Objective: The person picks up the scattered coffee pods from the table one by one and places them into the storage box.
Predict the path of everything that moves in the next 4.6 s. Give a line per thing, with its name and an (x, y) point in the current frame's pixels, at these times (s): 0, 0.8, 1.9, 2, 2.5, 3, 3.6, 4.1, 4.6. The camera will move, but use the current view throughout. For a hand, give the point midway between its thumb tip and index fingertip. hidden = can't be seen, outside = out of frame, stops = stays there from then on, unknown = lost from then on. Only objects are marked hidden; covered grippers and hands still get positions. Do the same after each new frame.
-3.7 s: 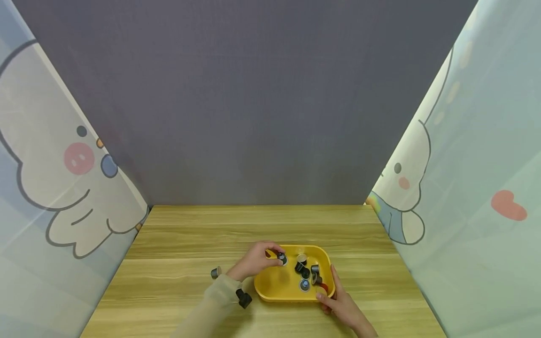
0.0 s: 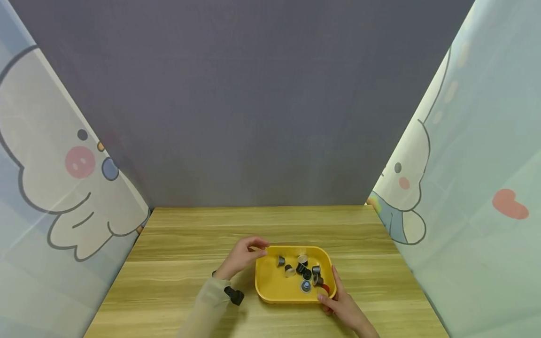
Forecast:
dark coffee pod with foil lid: (215, 273) (215, 273) (215, 273) (215, 273) (216, 274) (214, 271) (215, 271) (214, 266) (212, 257)
left hand: (266, 253) (233, 256) (218, 268) (219, 268) (217, 273) (214, 278) (213, 280) (211, 273) (210, 262)

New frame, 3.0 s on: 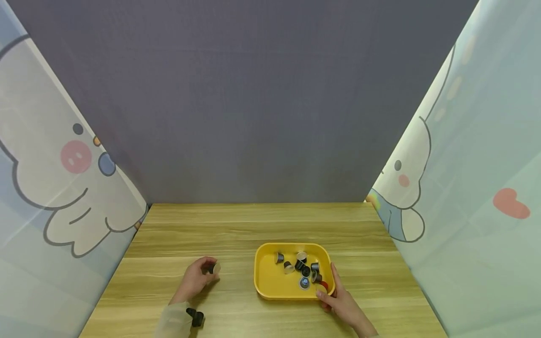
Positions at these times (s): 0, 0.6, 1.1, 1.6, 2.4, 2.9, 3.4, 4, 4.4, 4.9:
dark coffee pod with foil lid: (213, 269) (214, 268) (213, 263) (210, 254) (222, 246) (240, 242) (267, 247) (289, 250) (302, 263) (307, 271)
left hand: (213, 275) (211, 277) (210, 270) (209, 259) (221, 251) (239, 247) (267, 253) (291, 257) (304, 271) (309, 280)

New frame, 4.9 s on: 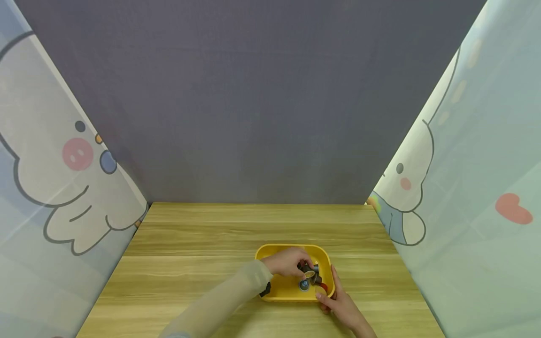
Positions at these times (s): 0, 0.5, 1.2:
dark coffee pod with foil lid: (308, 272) (312, 279) (310, 289)
left hand: (310, 281) (313, 288) (313, 292)

